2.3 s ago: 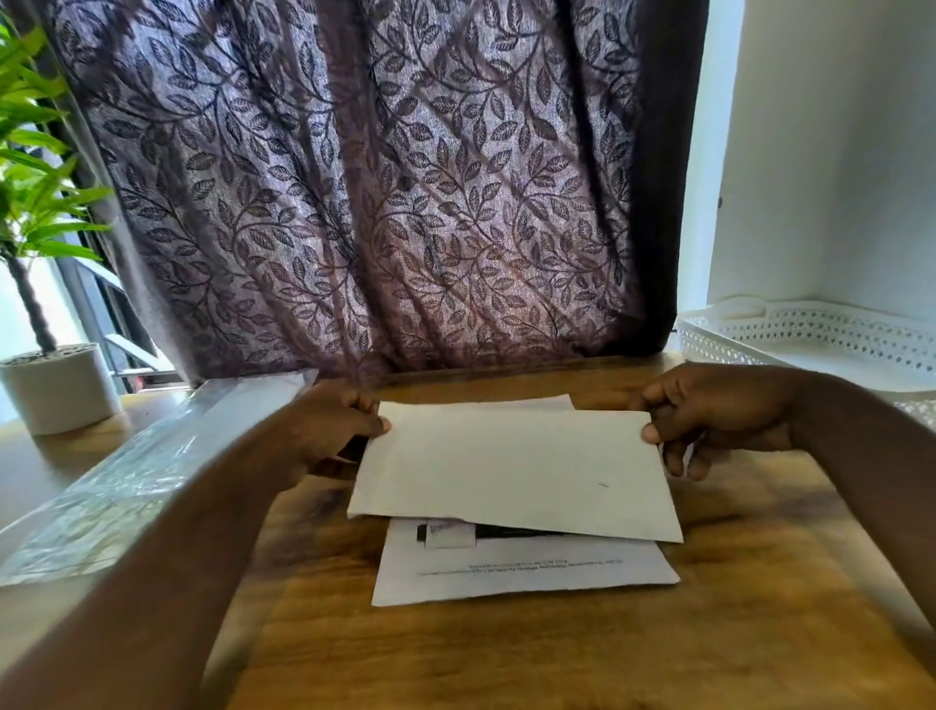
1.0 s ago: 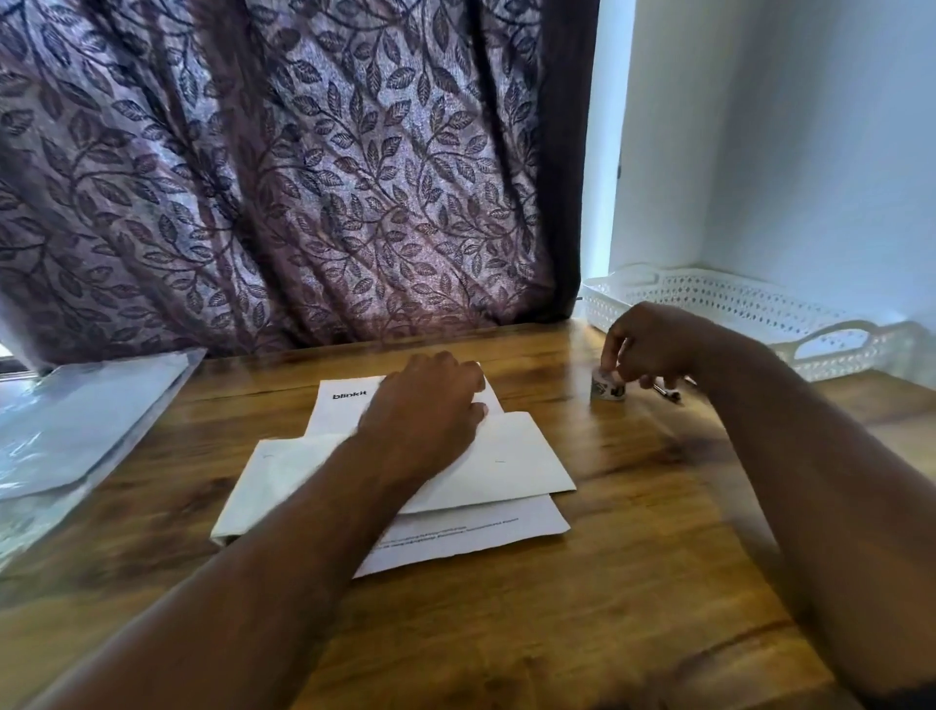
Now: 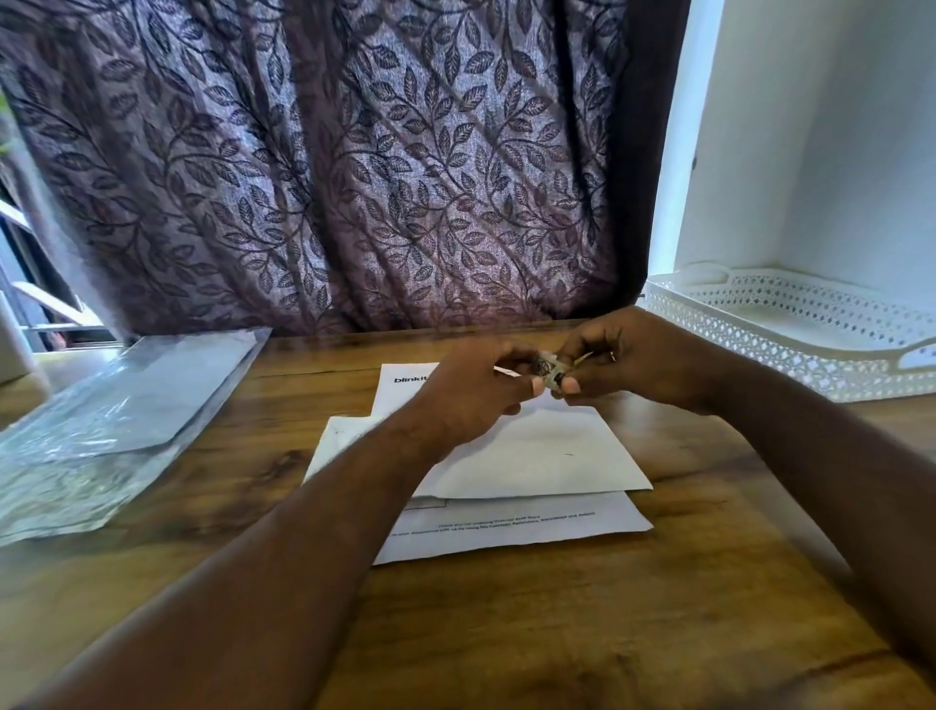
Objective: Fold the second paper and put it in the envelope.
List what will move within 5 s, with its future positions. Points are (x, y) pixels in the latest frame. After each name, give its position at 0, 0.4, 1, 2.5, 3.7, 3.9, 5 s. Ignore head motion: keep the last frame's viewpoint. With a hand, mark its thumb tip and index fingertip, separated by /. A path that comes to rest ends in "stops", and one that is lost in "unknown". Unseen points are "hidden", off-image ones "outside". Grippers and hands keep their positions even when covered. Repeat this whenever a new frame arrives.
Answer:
small roll of stamps: (553, 372) (555, 350) (546, 353) (549, 350) (550, 344) (571, 335) hidden
single postage stamp: hidden hidden hidden hidden (502, 306) (506, 318) (580, 382)
left hand: (536, 383)/(544, 362) (528, 352)/(549, 345) (518, 338)/(528, 321) (536, 343)/(527, 338) (483, 296)/(500, 304) (491, 307)/(501, 319) (574, 375)/(538, 370)
right hand: (564, 390)/(557, 377) (568, 373)/(563, 362) (561, 365)/(558, 360) (557, 357)/(554, 355) (565, 368)/(560, 346) (580, 354)/(590, 351) (574, 361)/(584, 386)

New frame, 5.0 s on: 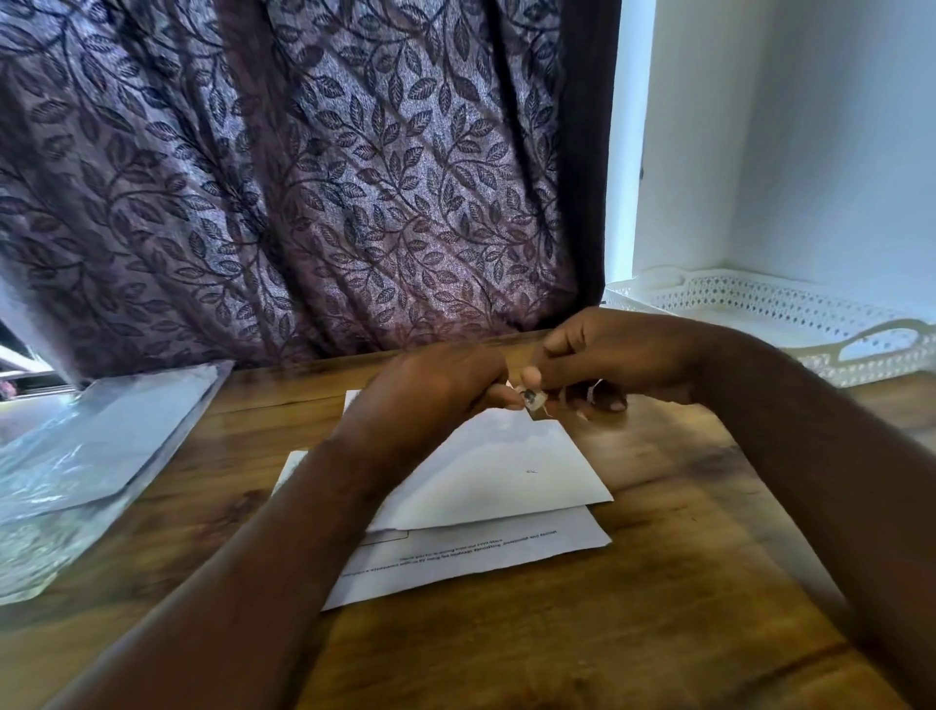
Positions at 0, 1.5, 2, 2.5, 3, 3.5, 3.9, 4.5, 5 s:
single postage stamp: (532, 398) (539, 425) (538, 427) (538, 430) (539, 429) (542, 429) (534, 429) (544, 429) (545, 426)
left hand: (524, 393)/(491, 389) (533, 456)/(515, 413) (531, 452)/(525, 399) (528, 453)/(528, 418) (528, 457)/(527, 419) (525, 456)/(533, 423) (525, 458)/(519, 429) (522, 452)/(538, 428) (528, 454)/(534, 421)
right hand: (524, 378)/(539, 401) (535, 420)/(558, 428) (532, 422)/(555, 431) (529, 424)/(551, 432) (546, 420)/(572, 430) (550, 416)/(569, 428) (539, 430)/(562, 428) (548, 417)/(572, 426) (560, 428)/(572, 421)

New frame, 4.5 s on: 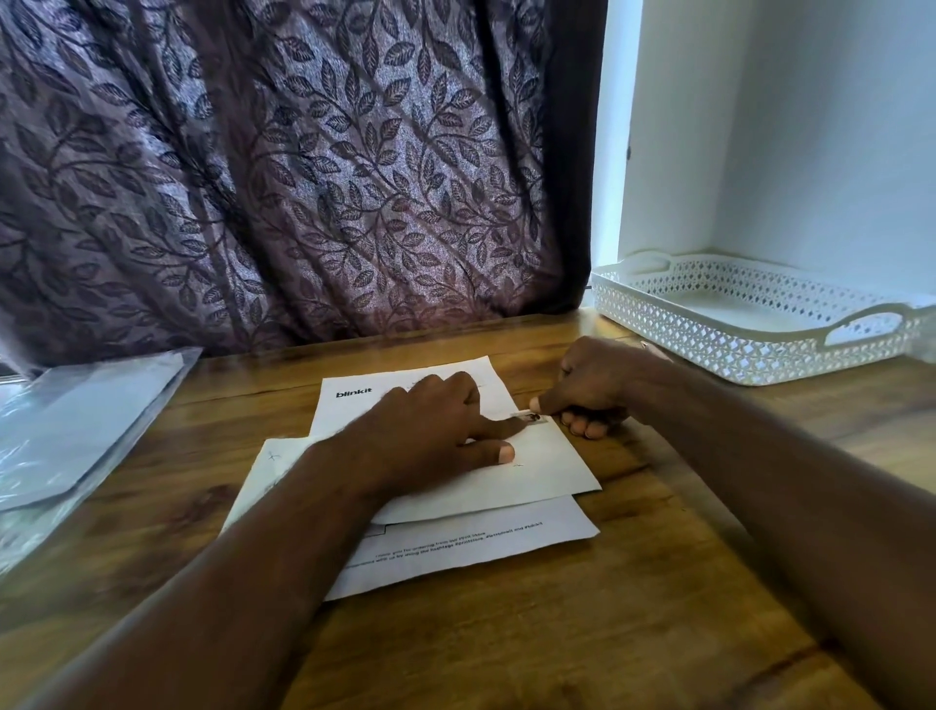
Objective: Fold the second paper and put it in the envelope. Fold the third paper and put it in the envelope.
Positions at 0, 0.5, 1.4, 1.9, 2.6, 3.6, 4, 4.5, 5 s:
cream envelope: (442, 487) (442, 487) (439, 448) (469, 356) (450, 359) (714, 254) (815, 267) (731, 284) (713, 304)
single postage stamp: (531, 417) (532, 414) (532, 378) (564, 322) (561, 320) hidden hidden hidden hidden
left hand: (508, 442)/(525, 417) (515, 444)/(521, 409) (462, 388)/(440, 325) (343, 354)/(356, 352) (329, 331)/(336, 338) (507, 332)/(514, 337) (749, 366)/(744, 344) (772, 408)/(760, 354) (755, 400)/(743, 350)
right hand: (536, 405)/(559, 414) (547, 417)/(560, 409) (530, 388)/(532, 392) (561, 332)/(557, 329) (555, 330)/(553, 329) (844, 274)/(834, 267) (902, 275)/(922, 264) (794, 290)/(783, 295) (786, 313)/(780, 305)

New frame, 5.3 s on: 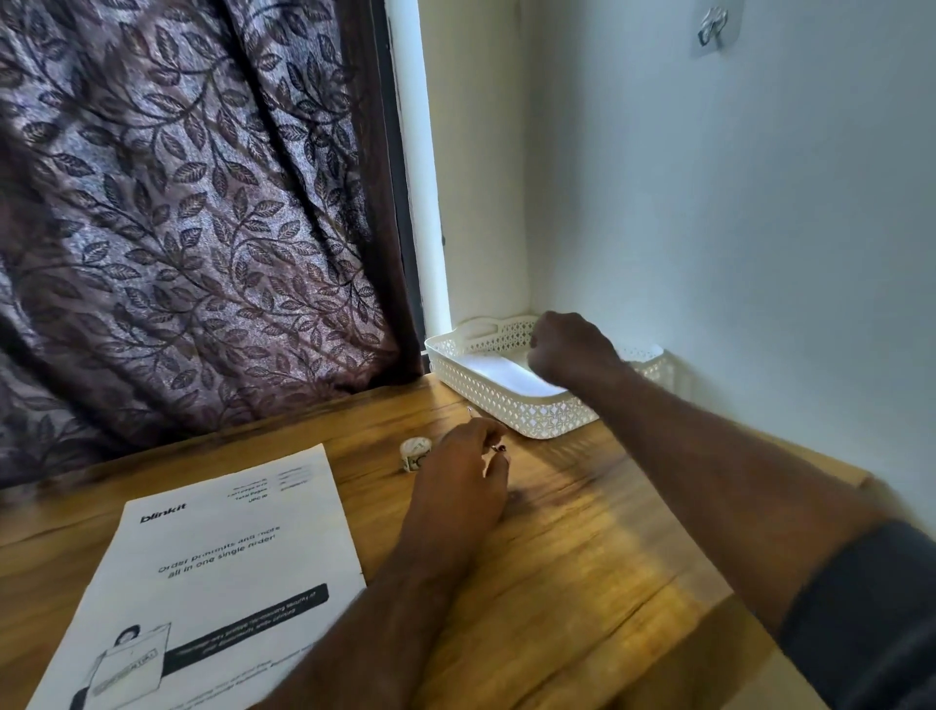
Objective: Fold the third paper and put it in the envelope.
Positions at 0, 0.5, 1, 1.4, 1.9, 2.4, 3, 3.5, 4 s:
printed paper sheet: (216, 571) (216, 571) (230, 585) (229, 601) (213, 602) (187, 612) (186, 621) (189, 622) (172, 652)
left hand: (506, 448)/(507, 422) (400, 442)/(406, 421) (132, 544)/(103, 562) (126, 527)/(95, 535) (107, 540)/(111, 528) (74, 526)/(88, 513) (35, 557)/(77, 549) (120, 531)/(125, 530) (162, 510)/(170, 502)
right hand: (549, 350)/(544, 355) (450, 458)/(435, 438) (271, 516)/(282, 478) (255, 530)/(262, 493) (255, 537)/(261, 489) (293, 489)/(280, 471) (304, 466)/(275, 468) (279, 486)/(272, 454) (185, 502)/(194, 507)

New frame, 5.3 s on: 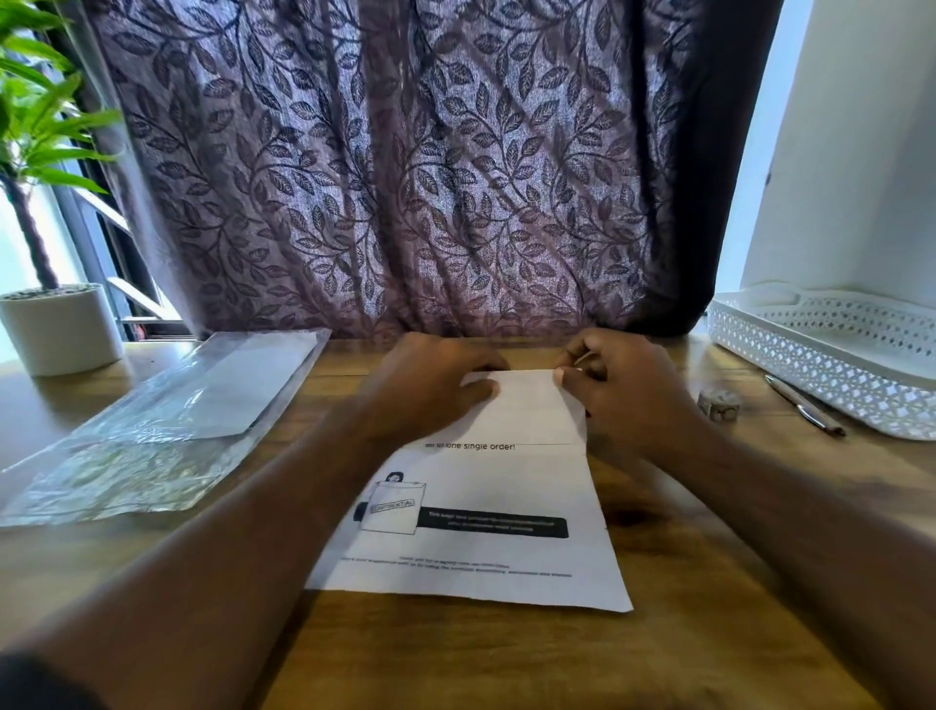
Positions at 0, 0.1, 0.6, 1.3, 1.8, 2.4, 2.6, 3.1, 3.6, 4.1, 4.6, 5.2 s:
printed paper sheet: (475, 476) (465, 478) (482, 456) (506, 440) (527, 413) (520, 421) (520, 427) (506, 448) (539, 462) (496, 443) (486, 447) (518, 417)
left hand: (498, 378)/(504, 361) (533, 375)/(530, 371) (471, 356)/(471, 358) (415, 351)/(417, 363) (432, 344)/(440, 340) (418, 363)/(445, 362) (411, 345)/(445, 366) (478, 387)/(477, 388) (524, 385)/(520, 381) (478, 375)/(477, 382) (526, 389)/(525, 386) (440, 359)/(436, 368)
right hand: (556, 370)/(561, 374) (542, 370)/(548, 370) (574, 362)/(578, 368) (589, 382)/(581, 373) (597, 381)/(587, 357) (617, 370)/(586, 370) (595, 378)/(582, 370) (567, 392)/(558, 382) (534, 392)/(550, 413) (583, 382)/(592, 407) (545, 389)/(549, 394) (593, 366)/(599, 369)

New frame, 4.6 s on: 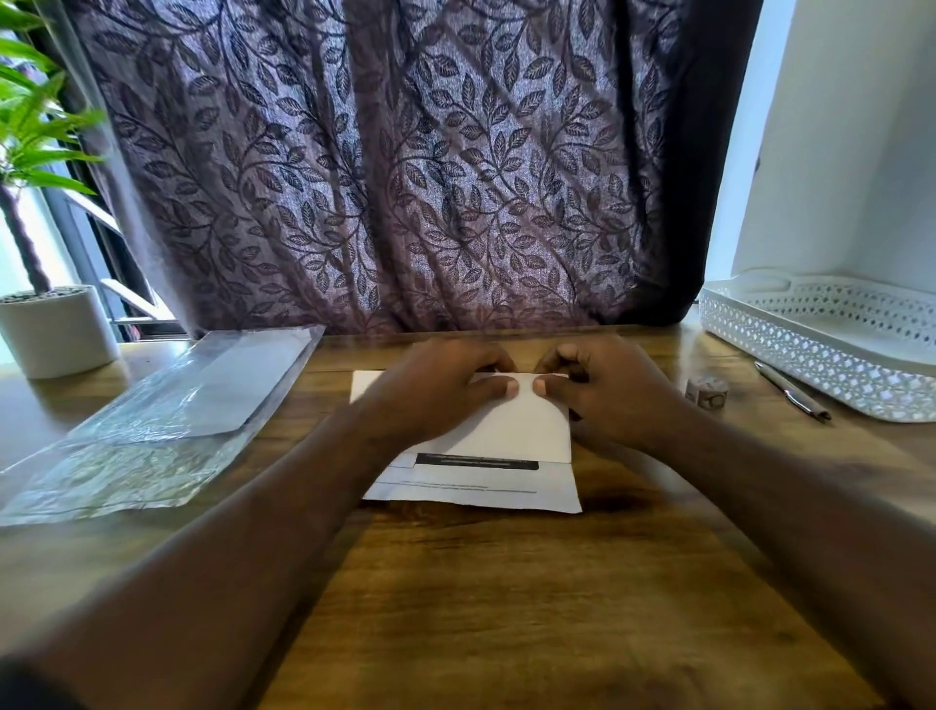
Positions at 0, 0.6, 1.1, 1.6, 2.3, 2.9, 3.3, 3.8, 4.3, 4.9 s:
printed paper sheet: (475, 439) (507, 409) (509, 401) (514, 380) (514, 327) (544, 292) (608, 299) (559, 302) (519, 301) (466, 295)
left hand: (514, 380)/(513, 378) (429, 353)/(426, 362) (423, 339)/(421, 342) (436, 365)/(445, 344) (390, 280)/(442, 315) (467, 337)/(467, 315) (514, 354)/(517, 320) (483, 347)/(485, 308) (428, 293)/(436, 296) (493, 319)/(496, 306)
right hand: (533, 380)/(537, 386) (580, 356)/(586, 359) (589, 366)/(590, 355) (608, 327)/(600, 337) (589, 352)/(587, 329) (574, 336)/(553, 343) (562, 325)/(544, 321) (639, 282)/(617, 282) (595, 335)/(582, 330) (547, 347)/(535, 343)

